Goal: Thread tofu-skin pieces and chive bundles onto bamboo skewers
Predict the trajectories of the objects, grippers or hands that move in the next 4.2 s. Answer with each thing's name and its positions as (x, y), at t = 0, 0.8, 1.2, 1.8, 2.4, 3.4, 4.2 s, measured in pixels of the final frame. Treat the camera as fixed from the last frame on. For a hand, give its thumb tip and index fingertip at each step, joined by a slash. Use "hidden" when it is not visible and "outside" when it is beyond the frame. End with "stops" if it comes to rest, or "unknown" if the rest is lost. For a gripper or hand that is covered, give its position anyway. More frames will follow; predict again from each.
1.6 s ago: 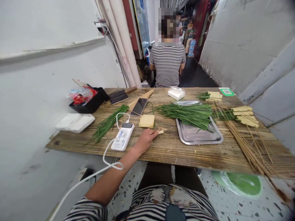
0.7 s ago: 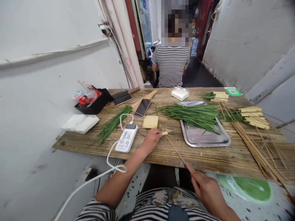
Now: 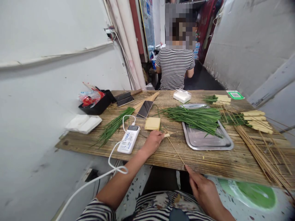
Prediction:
bamboo skewer: (178, 155) (178, 155) (178, 155) (175, 151) (172, 149) (187, 145) (206, 149)
tofu-skin roll with chives: (165, 136) (165, 136) (165, 135) (165, 135) (166, 135) (178, 131) (205, 141)
left hand: (164, 136)/(165, 138) (164, 137)/(166, 138) (165, 137)/(166, 138) (164, 137)/(166, 138) (166, 137)/(166, 140) (177, 135)/(179, 134) (156, 126)/(159, 125)
right hand: (192, 178)/(185, 165) (193, 177)/(183, 165) (191, 175)/(183, 164) (186, 166)/(178, 158) (181, 165)/(175, 154) (198, 159)/(191, 149) (206, 156)/(198, 146)

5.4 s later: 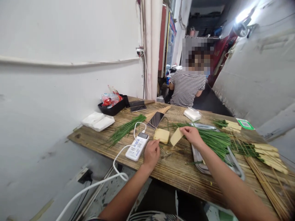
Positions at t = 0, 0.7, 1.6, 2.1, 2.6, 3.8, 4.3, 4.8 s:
tofu-skin piece: (176, 137) (176, 155) (180, 159) (182, 161) (194, 165) (202, 170) stops
left hand: (157, 145)/(162, 140) (173, 170)/(177, 160) (171, 168)/(174, 160) (171, 168)/(175, 160) (179, 160)/(186, 156) (251, 163)/(245, 167) (252, 164)/(245, 169) (260, 172)/(241, 170)
right hand: (180, 128)/(178, 131) (202, 156)/(203, 162) (222, 159)/(222, 159) (226, 156)/(224, 157) (238, 156)/(233, 156) (264, 169)/(256, 146) (258, 172)/(245, 150) (251, 171)/(242, 153)

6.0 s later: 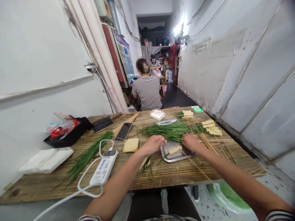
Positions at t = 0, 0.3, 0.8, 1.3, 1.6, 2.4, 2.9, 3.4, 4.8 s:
small chive bundle: (150, 158) (150, 159) (149, 160) (144, 166) (139, 168) (145, 163) (134, 170) (134, 165) (133, 166)
left hand: (167, 138)/(166, 144) (166, 140)/(165, 145) (165, 142)/(164, 147) (161, 150)/(159, 157) (160, 153)/(153, 159) (151, 139)/(153, 147) (152, 150)/(148, 158) (147, 158)/(140, 163) (142, 162)/(140, 168)
right hand: (184, 141)/(184, 143) (182, 142)/(184, 144) (183, 141)/(185, 143) (165, 152)/(164, 152) (162, 152)/(163, 155) (148, 137)/(152, 140) (150, 153)/(153, 152) (151, 155)/(156, 159) (140, 162)/(140, 163)

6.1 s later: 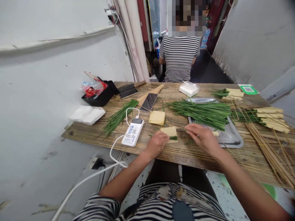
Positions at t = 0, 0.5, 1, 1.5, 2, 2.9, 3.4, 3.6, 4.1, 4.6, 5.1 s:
left hand: (169, 140)/(172, 142) (169, 140)/(172, 141) (172, 144)/(171, 141) (170, 139)/(171, 141) (168, 142)/(169, 143) (166, 144)/(169, 141) (168, 144)/(168, 143) (167, 145)/(168, 144) (168, 143)/(168, 142) (165, 145)/(168, 143) (167, 143)/(168, 143)
right hand: (188, 132)/(181, 130) (174, 140)/(174, 141) (175, 141)/(174, 141) (173, 141)/(175, 143) (174, 142)/(172, 146) (174, 140)/(173, 143) (174, 140)/(173, 142) (174, 140)/(174, 142) (171, 143)/(170, 144) stops

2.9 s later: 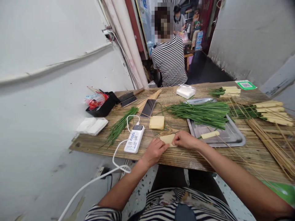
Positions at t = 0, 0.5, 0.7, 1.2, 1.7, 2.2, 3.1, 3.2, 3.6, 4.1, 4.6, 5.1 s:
right hand: (175, 143)/(174, 146) (175, 143)/(174, 145) (174, 143)/(174, 145) (171, 146)/(171, 148) (170, 144)/(174, 148) (170, 145)/(173, 148) (170, 144)/(174, 145) (171, 143)/(174, 145) (173, 145)/(172, 146) (170, 146)/(171, 147) stops

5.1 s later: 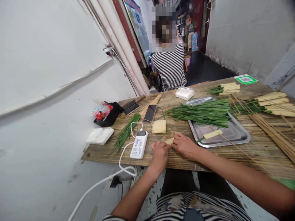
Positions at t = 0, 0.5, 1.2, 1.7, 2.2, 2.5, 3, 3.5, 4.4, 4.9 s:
bamboo skewer: (236, 147) (236, 147) (236, 147) (236, 147) (236, 147) (236, 147) (232, 145) (242, 142) (192, 154) (191, 154)
tofu-skin roll with chives: (212, 134) (212, 134) (212, 134) (212, 134) (212, 134) (212, 134) (212, 134) (217, 132) (180, 148) (180, 148)
tofu-skin piece: (169, 142) (167, 142) (169, 141) (168, 141) (167, 139) (166, 137) (171, 138) (171, 138) (174, 136) (174, 137)
left hand: (169, 146)/(171, 151) (168, 150)/(171, 146) (168, 148)/(170, 144) (167, 146)/(170, 143) (167, 142)/(168, 142) (168, 143)/(169, 141) (168, 142)/(169, 140) (169, 140)/(170, 140) (172, 138)/(172, 141) (174, 138)/(174, 141)
right hand: (172, 147)/(173, 148) (171, 145)/(174, 146) (174, 149)/(169, 143) (172, 146)/(169, 142) (171, 144)/(168, 139) (171, 142)/(167, 138) (226, 142)/(225, 135) (252, 153)/(242, 143) (202, 167)/(194, 158) (202, 166)/(194, 157)

